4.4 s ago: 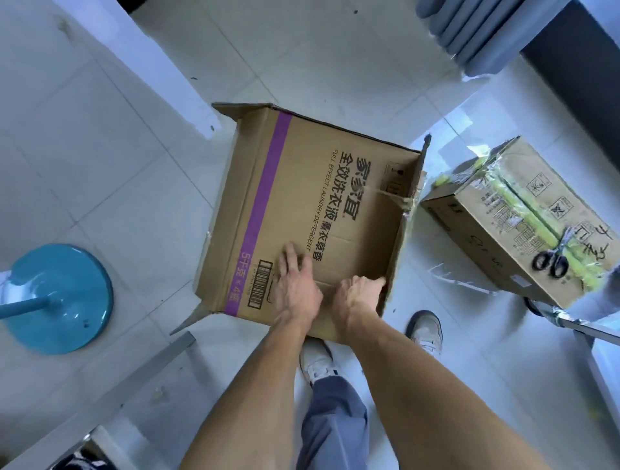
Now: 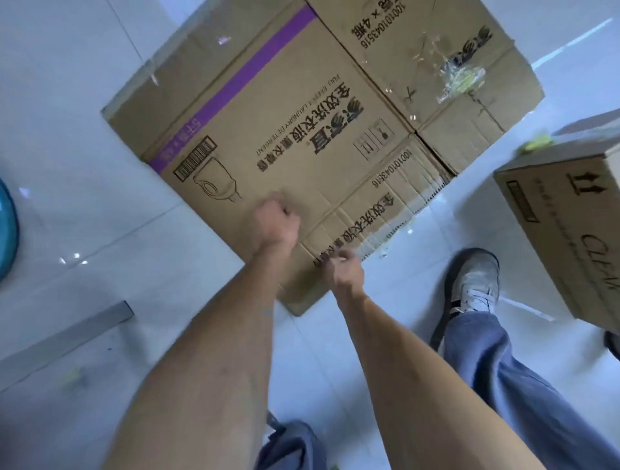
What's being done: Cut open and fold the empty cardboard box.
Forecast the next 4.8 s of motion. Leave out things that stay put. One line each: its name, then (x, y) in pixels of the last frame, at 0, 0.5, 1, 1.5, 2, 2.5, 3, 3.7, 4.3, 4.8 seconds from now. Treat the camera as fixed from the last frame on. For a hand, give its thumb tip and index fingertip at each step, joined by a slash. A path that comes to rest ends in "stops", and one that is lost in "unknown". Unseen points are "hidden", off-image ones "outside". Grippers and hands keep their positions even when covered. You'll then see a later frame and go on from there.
cardboard detergent box with purple stripe: hidden (302, 82) (279, 29) stops
cardboard box with yellow-green tape: (576, 223) (576, 223) (576, 223) (542, 255) (491, 243) (509, 235) (514, 245) (513, 252) (500, 244) (506, 243)

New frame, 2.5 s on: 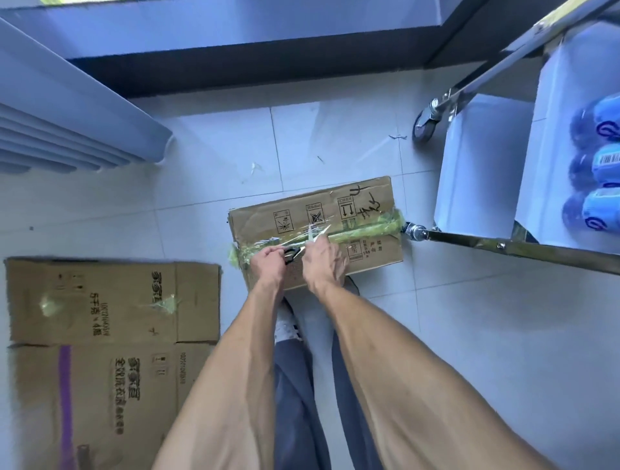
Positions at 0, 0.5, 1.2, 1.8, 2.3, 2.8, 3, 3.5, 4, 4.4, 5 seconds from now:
cardboard box with yellow-green tape: (316, 233) (322, 234) (324, 235) (320, 237) (319, 235) (309, 241) (305, 240) (308, 237) (310, 237) (311, 243) (317, 247)
black-handled scissors: (302, 246) (257, 260) (240, 263) (283, 251) (281, 248) (358, 232) (376, 231) (386, 232) (381, 231) (392, 241) (394, 253)
left hand: (280, 257)/(288, 249) (226, 269)/(232, 262) (211, 268)/(233, 260) (236, 257)/(236, 255) (256, 276)/(252, 264) (325, 256)/(323, 248) (332, 258)/(322, 234) (350, 251)/(345, 240) (335, 257)/(335, 250) (339, 249)/(332, 247) (347, 267)/(349, 273)
right hand: (314, 241)/(317, 248) (273, 252)/(275, 259) (255, 251)/(259, 258) (302, 241)/(299, 250) (299, 241)/(298, 249) (373, 231)/(370, 236) (395, 230)/(388, 235) (395, 229)/(392, 232) (393, 226)/(389, 230) (403, 242)/(400, 238) (407, 252)/(404, 249)

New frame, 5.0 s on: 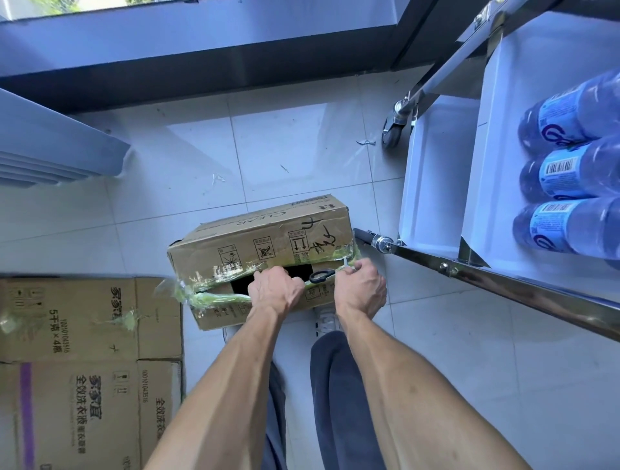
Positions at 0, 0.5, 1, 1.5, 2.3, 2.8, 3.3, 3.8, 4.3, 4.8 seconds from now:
cardboard box with yellow-green tape: (263, 264) (262, 260) (265, 257) (267, 263) (267, 263) (264, 249) (262, 249) (266, 260) (265, 269) (265, 269)
black-handled scissors: (333, 272) (335, 268) (347, 261) (342, 265) (356, 258) (353, 235) (335, 257) (208, 300) (166, 294) (171, 307)
left hand: (288, 287)/(289, 294) (288, 277)/(281, 268) (302, 297)/(291, 260) (334, 286)/(340, 283) (303, 261)/(307, 245) (302, 270)/(286, 244) (280, 269)/(283, 244) (166, 280)/(166, 263) (129, 286)/(124, 270) (154, 284)/(149, 285)
right hand: (352, 270)/(350, 266) (350, 266)/(357, 260) (351, 274)/(350, 265) (354, 275)/(362, 269) (367, 270)/(370, 262) (367, 251)/(366, 235) (333, 270)/(347, 255) (206, 317)/(215, 301) (160, 307)/(170, 295) (161, 324)/(172, 311)

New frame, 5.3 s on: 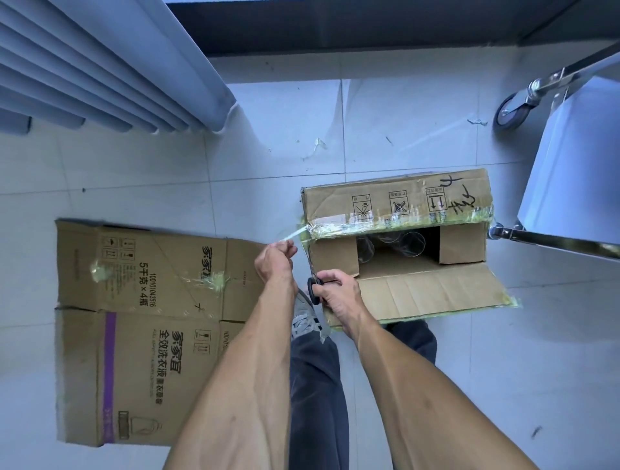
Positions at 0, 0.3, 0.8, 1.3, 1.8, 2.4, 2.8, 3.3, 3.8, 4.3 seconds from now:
black-handled scissors: (313, 279) (312, 267) (313, 265) (314, 274) (312, 263) (307, 261) (360, 279) (359, 256) (338, 252) (318, 259)
left hand: (287, 248)/(287, 242) (294, 243)/(297, 245) (296, 250)/(306, 236) (285, 264)/(284, 247) (283, 264)/(275, 248) (280, 261)/(275, 245) (290, 236)/(294, 228) (356, 276)/(366, 271) (346, 265)/(346, 273) (327, 271)/(320, 282)
right hand: (311, 292)/(314, 279) (312, 284)/(314, 271) (313, 282)/(315, 270) (309, 289)/(314, 277) (306, 279)/(310, 268) (300, 272)/(307, 264) (348, 283)/(347, 288) (360, 267)/(358, 266) (369, 247)/(373, 236) (372, 222)/(371, 227)

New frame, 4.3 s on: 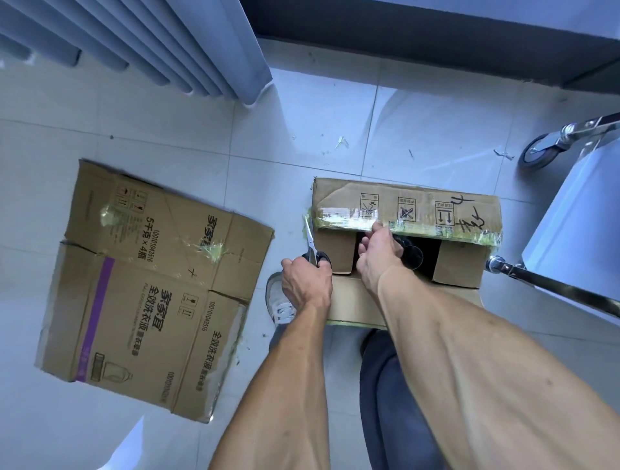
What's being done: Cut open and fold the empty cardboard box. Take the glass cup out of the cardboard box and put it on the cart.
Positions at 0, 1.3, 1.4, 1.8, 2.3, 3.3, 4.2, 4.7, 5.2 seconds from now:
black-handled scissors: (312, 248) (298, 239) (296, 240) (300, 243) (306, 271) (484, 294) (507, 458) outside outside
left hand: (318, 261)/(310, 271) (298, 250)/(285, 244) (295, 252)/(286, 246) (302, 256)/(291, 251) (306, 285)/(296, 284) (477, 330)/(475, 340) (498, 451)/(502, 461) outside outside
right hand: (372, 225)/(370, 228) (367, 215)/(367, 226) (368, 217)/(368, 226) (362, 231)/(363, 227) (363, 217)/(379, 189) (475, 303)/(471, 291) (501, 459)/(517, 464) outside outside

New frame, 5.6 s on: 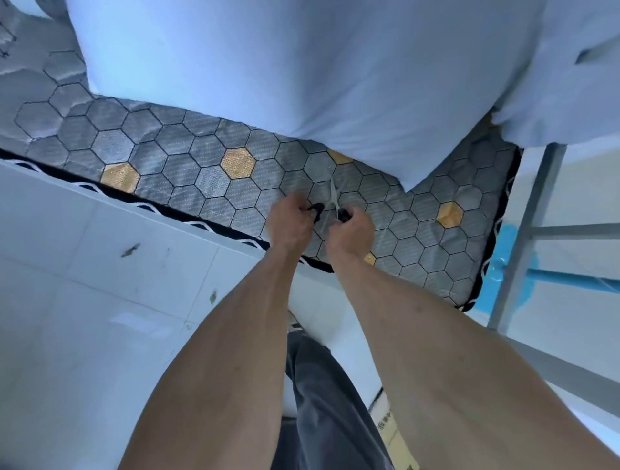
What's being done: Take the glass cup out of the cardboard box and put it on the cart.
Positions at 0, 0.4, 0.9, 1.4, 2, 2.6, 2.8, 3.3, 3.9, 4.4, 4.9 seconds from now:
left hand: (303, 208)/(305, 208) (225, 242)/(230, 233) (71, 445)/(77, 423) outside outside outside outside outside outside outside outside
right hand: (337, 219)/(345, 213) (313, 246)/(324, 238) (146, 382)/(142, 372) outside outside outside outside outside outside outside outside

